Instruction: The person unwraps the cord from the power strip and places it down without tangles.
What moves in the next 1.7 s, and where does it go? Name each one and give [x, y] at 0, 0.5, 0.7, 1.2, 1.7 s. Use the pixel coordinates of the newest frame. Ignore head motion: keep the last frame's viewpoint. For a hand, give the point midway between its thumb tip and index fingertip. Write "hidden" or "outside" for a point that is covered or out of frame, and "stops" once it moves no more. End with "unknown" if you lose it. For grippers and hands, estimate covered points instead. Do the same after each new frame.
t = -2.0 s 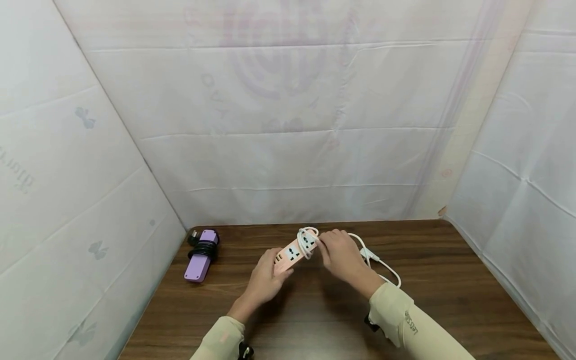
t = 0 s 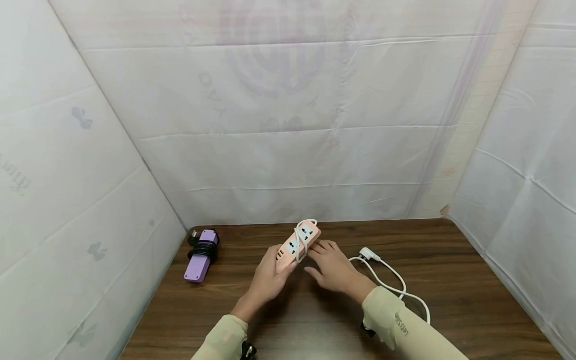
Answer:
pink power strip with white cord: [297, 246] [292, 248] [293, 247] [291, 250] [282, 245]
left hand: [284, 255] [280, 257] [280, 257] [278, 257] [270, 254]
right hand: [298, 261] [308, 267] [307, 265] [317, 245] [336, 251]

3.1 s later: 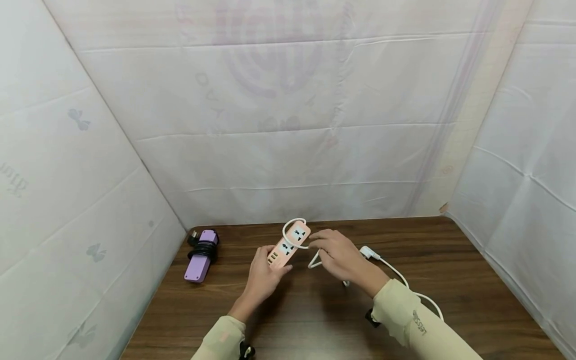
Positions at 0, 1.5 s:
pink power strip with white cord: [288, 247] [273, 257]
left hand: [276, 258] [255, 266]
right hand: [308, 249] [335, 241]

